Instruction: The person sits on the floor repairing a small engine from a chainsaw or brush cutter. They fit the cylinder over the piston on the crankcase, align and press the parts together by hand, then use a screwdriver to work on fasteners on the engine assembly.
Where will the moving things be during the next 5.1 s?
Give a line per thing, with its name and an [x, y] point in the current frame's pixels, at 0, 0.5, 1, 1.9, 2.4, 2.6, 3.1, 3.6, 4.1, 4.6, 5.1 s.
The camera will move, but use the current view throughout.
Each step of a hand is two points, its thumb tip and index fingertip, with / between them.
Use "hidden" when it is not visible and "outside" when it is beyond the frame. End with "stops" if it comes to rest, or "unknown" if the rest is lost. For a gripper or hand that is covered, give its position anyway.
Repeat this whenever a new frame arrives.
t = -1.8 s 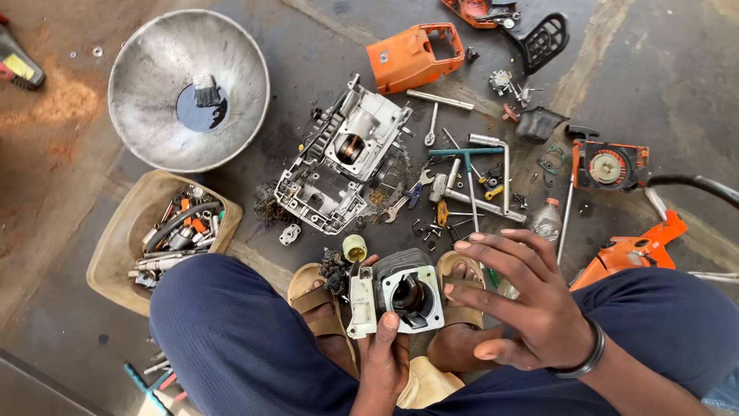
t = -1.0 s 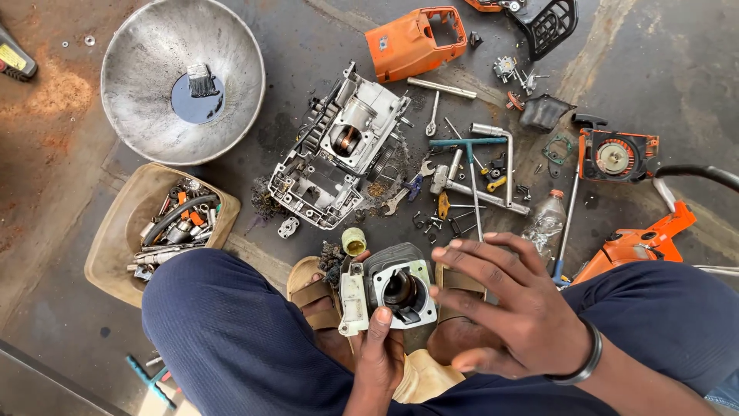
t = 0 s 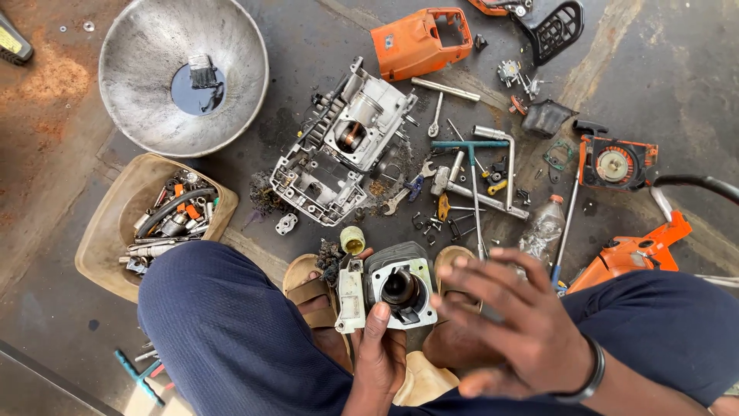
grey finned engine cylinder: [389, 290] [390, 284] [393, 285] [396, 284] [395, 284] [398, 278] [412, 297] [432, 294] [434, 304] stops
left hand: [386, 305]/[366, 257] [385, 297]/[367, 257] [388, 299]/[369, 259] [390, 297]/[369, 260] [386, 294]/[365, 261] [387, 289]/[368, 260] [367, 344]/[389, 256] [363, 294]/[404, 259] [367, 300]/[404, 260] [366, 294]/[405, 261] [365, 293]/[410, 261]
right hand: [462, 393]/[439, 298] [485, 370]/[435, 302] [534, 353]/[464, 296] [468, 391]/[442, 310] [477, 386]/[458, 312] [486, 384]/[456, 332] [445, 405]/[443, 332] [472, 371]/[460, 353] [477, 381]/[434, 308] [474, 354]/[435, 287] [517, 326]/[456, 281]

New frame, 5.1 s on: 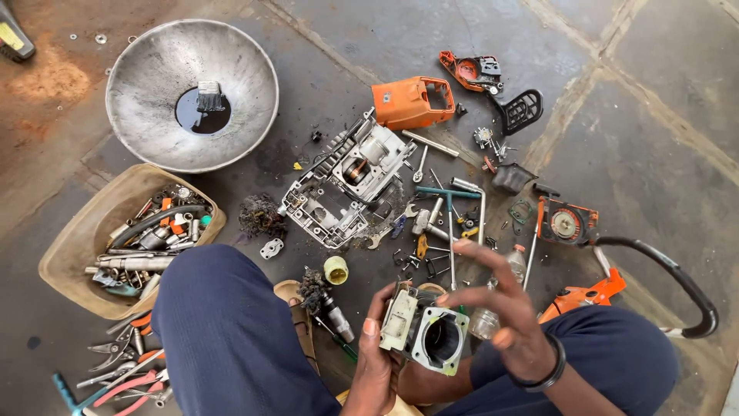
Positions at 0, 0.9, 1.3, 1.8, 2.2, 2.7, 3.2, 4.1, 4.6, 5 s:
grey finned engine cylinder: [426, 329] [426, 334] [429, 338] [426, 341] [437, 345] [442, 354] [441, 350] [442, 350] [427, 353] [443, 364]
left hand: [361, 313]/[399, 287] [363, 309]/[414, 292] [368, 307]/[416, 293] [363, 313]/[408, 297] [376, 313]/[421, 298] [386, 317]/[425, 304] [388, 316]/[428, 305] [392, 317]/[423, 299] [363, 331]/[419, 302] [425, 319]/[426, 321]
right hand: [509, 336]/[448, 302] [511, 379]/[454, 306] [520, 375]/[453, 317] [566, 341]/[473, 310] [528, 388]/[438, 365] [517, 375]/[446, 361] [519, 353]/[459, 337] [520, 313]/[469, 330] [454, 313]/[423, 291] [451, 307]/[405, 313]

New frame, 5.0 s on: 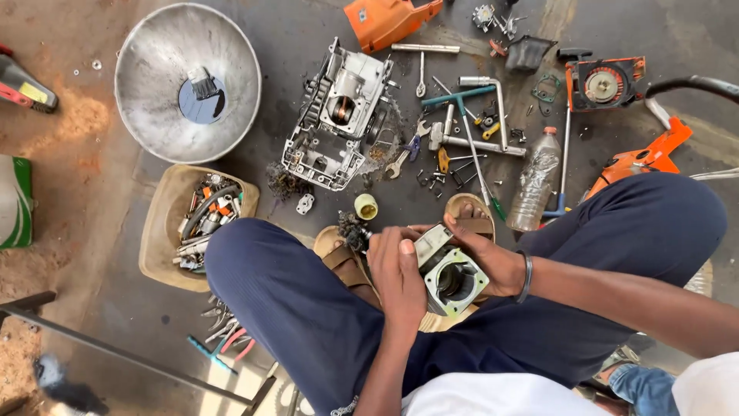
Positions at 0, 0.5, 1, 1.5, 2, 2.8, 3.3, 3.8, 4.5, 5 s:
grey finned engine cylinder: [448, 273] [453, 282] [452, 280] [454, 249] [526, 168] [492, 146] [477, 42] [389, 23] [383, 59] [376, 75]
silver crankcase with piston: [338, 119] [338, 119] [338, 119] [338, 119] [338, 119] [338, 119] [338, 119] [327, 106] [321, 122] [318, 126]
left hand: [406, 239]/[425, 237] [413, 269]/[433, 240] [424, 266]/[432, 237] [384, 228]/[335, 195] [371, 186]/[305, 129] [362, 197]/[328, 119] [355, 207]/[341, 125] [385, 119]/[344, 73] [377, 108]/[347, 87] [372, 115]/[342, 86]
right hand: [449, 218]/[412, 234] [476, 235]/[419, 227] [488, 224]/[413, 230] [490, 198]/[427, 189] [606, 131]/[507, 123] [572, 131]/[489, 89] [520, 49]/outside [418, 62]/outside [410, 93]/outside [412, 103]/[357, 10]

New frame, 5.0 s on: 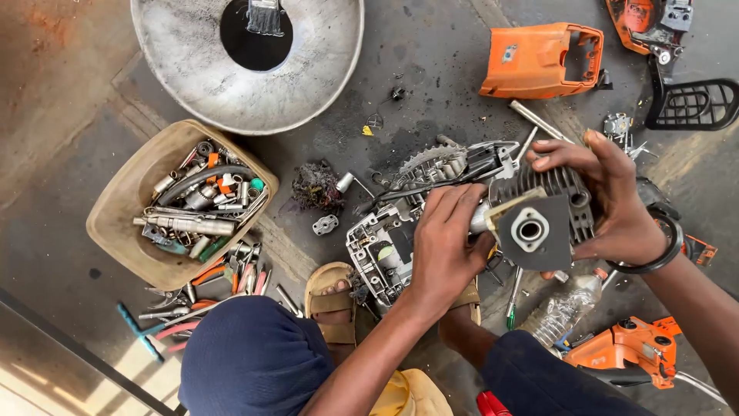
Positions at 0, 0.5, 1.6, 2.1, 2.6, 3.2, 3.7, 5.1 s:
grey finned engine cylinder: [540, 216] [534, 223] [540, 209] [538, 211] [555, 217] [589, 207] [508, 224] [464, 229]
silver crankcase with piston: [425, 225] [409, 229] [384, 226] [378, 228] [378, 217] [381, 212] [384, 223] [380, 227]
left hand: [489, 235]/[482, 182] [483, 238]/[477, 185] [461, 223]/[468, 186] [456, 221]/[460, 187] [440, 238]/[435, 175] [439, 228]/[448, 183] [454, 242]/[445, 183] [479, 271]/[437, 209]
right hand: [554, 270]/[593, 133] [539, 266]/[583, 151] [518, 252]/[540, 166] [517, 261]/[540, 162] [562, 253]/[558, 171] [594, 265]/[585, 203] [539, 251]/[505, 183] [493, 246]/[445, 181]

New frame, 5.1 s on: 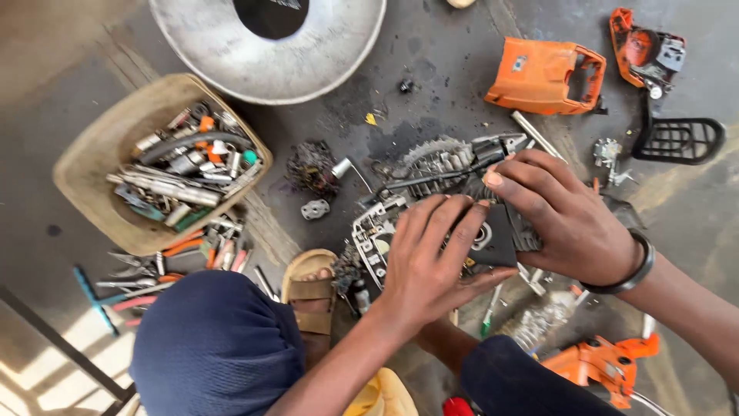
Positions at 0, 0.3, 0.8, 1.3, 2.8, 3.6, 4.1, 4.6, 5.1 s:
grey finned engine cylinder: [499, 229] [497, 227] [490, 227] [484, 214] [503, 211] [495, 214] [488, 214] [486, 211] [457, 205]
silver crankcase with piston: [430, 214] [427, 214] [423, 214] [414, 202] [416, 201] [419, 203] [428, 199] [423, 194] [460, 193]
left hand: [509, 272]/[482, 204] [511, 270]/[479, 203] [514, 263]/[469, 188] [507, 253]/[468, 180] [470, 270]/[464, 189] [450, 280]/[461, 195] [445, 278]/[453, 198] [441, 274]/[453, 197] [433, 261]/[443, 196]
right hand: [515, 250]/[493, 178] [512, 256]/[493, 173] [504, 250]/[485, 167] [495, 244]/[483, 155] [444, 256]/[484, 254] [445, 261]/[473, 278] [449, 255]/[480, 273] [441, 254]/[476, 267] [430, 247]/[441, 271]

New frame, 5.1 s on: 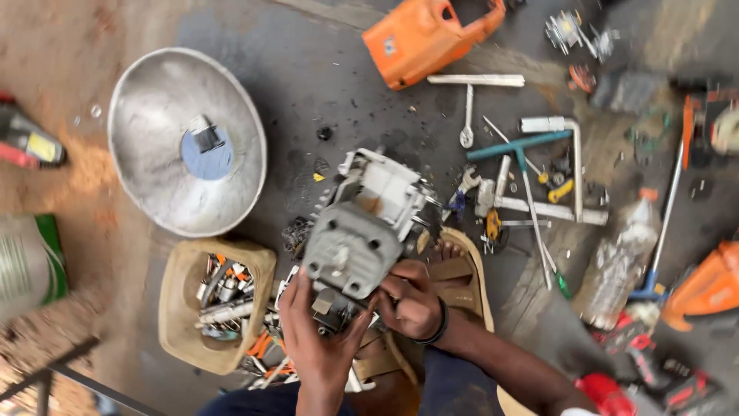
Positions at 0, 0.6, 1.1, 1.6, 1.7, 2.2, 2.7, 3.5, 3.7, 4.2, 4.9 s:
grey finned engine cylinder: [350, 254] [345, 254] [338, 272] [333, 277] [337, 275] [341, 270] [343, 266] [352, 260] [346, 268] stops
silver crankcase with piston: [364, 231] [365, 223] [366, 222] [359, 218] [362, 217] [364, 218] [366, 218] [376, 220] [368, 226] [370, 224] [374, 217]
left hand: [369, 307]/[305, 275] [357, 310]/[298, 276] [357, 311]/[296, 289] [356, 312]/[292, 295] [356, 311]/[293, 292] [360, 312]/[298, 286] [362, 313]/[297, 284] [369, 314]/[299, 280] [372, 321]/[298, 290] [367, 312]/[297, 288] [364, 324]/[302, 281]
right hand: [378, 286]/[400, 301] [375, 285]/[404, 266] [376, 303]/[390, 303] [365, 300]/[390, 285] [367, 300]/[386, 284] [365, 301]/[377, 281] [367, 299]/[373, 284] [406, 315]/[401, 301] [353, 323]/[349, 319] [389, 314]/[385, 302] [382, 304]/[391, 287]

